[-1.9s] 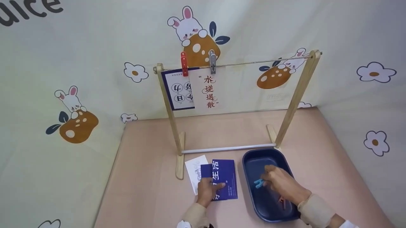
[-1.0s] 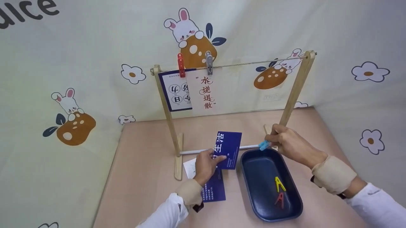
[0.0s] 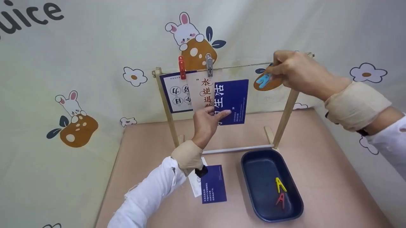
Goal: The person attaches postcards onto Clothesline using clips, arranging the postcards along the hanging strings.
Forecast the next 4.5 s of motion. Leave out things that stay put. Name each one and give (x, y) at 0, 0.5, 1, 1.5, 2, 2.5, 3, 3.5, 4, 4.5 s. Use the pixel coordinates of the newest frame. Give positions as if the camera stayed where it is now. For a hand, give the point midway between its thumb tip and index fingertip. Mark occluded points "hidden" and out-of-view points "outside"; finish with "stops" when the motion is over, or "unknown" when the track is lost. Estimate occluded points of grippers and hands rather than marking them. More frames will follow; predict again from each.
blue postcard with large white characters: (231, 102) (230, 89) stops
light blue clip: (264, 80) (247, 50) (239, 59) (238, 61) (232, 67) stops
left hand: (225, 113) (225, 102) (224, 102) (228, 99) (223, 102) (224, 105) (219, 119) (227, 135) (235, 152) (242, 168)
right hand: (267, 77) (250, 47) (239, 58) (236, 59) (229, 66) (226, 53) (257, 65) (262, 98) (260, 130) (260, 147)

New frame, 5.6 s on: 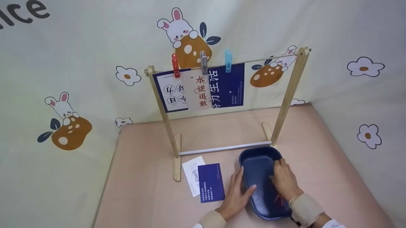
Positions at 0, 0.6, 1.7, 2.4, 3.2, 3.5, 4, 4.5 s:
yellow clip: hidden hidden (273, 181) (270, 182) (269, 183) (266, 180) (259, 178) (254, 178)
right hand: (271, 172) (271, 182) (275, 187) (271, 184) (269, 186) (266, 183) (259, 181) (255, 181)

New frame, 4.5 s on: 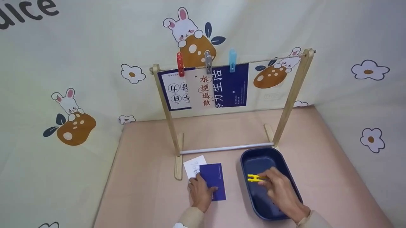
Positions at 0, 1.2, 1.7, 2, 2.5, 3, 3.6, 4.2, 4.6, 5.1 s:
blue postcard with small white text: (213, 182) (226, 159) (244, 127) (248, 107) (253, 91) (251, 85) stops
yellow clip: (255, 178) (266, 152) (277, 119) (276, 88) (273, 56) (268, 57) (263, 60) stops
left hand: (205, 182) (222, 163) (238, 133) (242, 114) (247, 101) (245, 92) (244, 91) (241, 91) (236, 101) (234, 117)
right hand: (256, 182) (269, 153) (281, 118) (281, 88) (279, 52) (270, 51) (261, 56) (258, 54) (265, 48) (280, 64)

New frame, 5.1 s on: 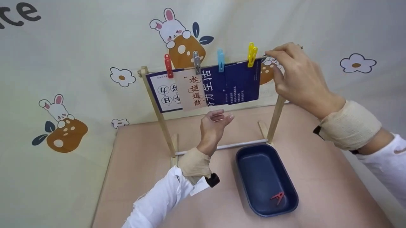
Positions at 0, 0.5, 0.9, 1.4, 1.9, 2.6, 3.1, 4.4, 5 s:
left hand: (226, 116) (230, 127) (228, 139) (236, 150) (240, 163) (243, 177) (243, 181) stops
right hand: (268, 62) (266, 93) (268, 111) (264, 135) (257, 162) (258, 188) (264, 201) (268, 200) (270, 204)

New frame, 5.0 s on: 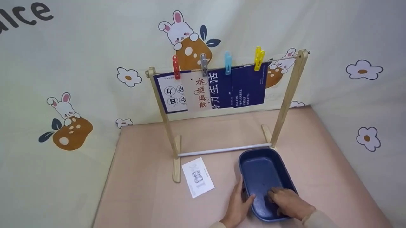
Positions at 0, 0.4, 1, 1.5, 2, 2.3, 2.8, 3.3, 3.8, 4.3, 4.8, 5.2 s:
white Good Luck postcard: (198, 177) (198, 177) (198, 177) (198, 177) (198, 177) (198, 177) (198, 176) (198, 177) (197, 178) (197, 179) (209, 169) (223, 152)
red clip: hidden hidden hidden hidden (257, 180) (252, 178) (250, 176) (249, 179) (249, 184) (248, 184) (248, 179) (259, 156)
left hand: (246, 185) (246, 186) (245, 186) (237, 182) (219, 184) (205, 185) (195, 184) (195, 186) (192, 188) (194, 190) (206, 181) (217, 163)
right hand: (272, 209) (270, 205) (267, 199) (260, 190) (251, 182) (247, 181) (245, 180) (244, 182) (243, 185) (243, 185) (244, 179) (254, 158)

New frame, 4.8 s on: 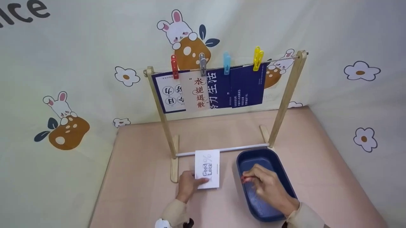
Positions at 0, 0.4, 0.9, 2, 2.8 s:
white Good Luck postcard: (207, 169) (221, 152) (246, 125) (274, 86) (273, 84)
red clip: (246, 179) (257, 157) (269, 123) (287, 51) (282, 55)
left hand: (204, 181) (216, 163) (239, 136) (265, 101) (264, 97)
right hand: (242, 179) (252, 159) (267, 123) (286, 44) (279, 48)

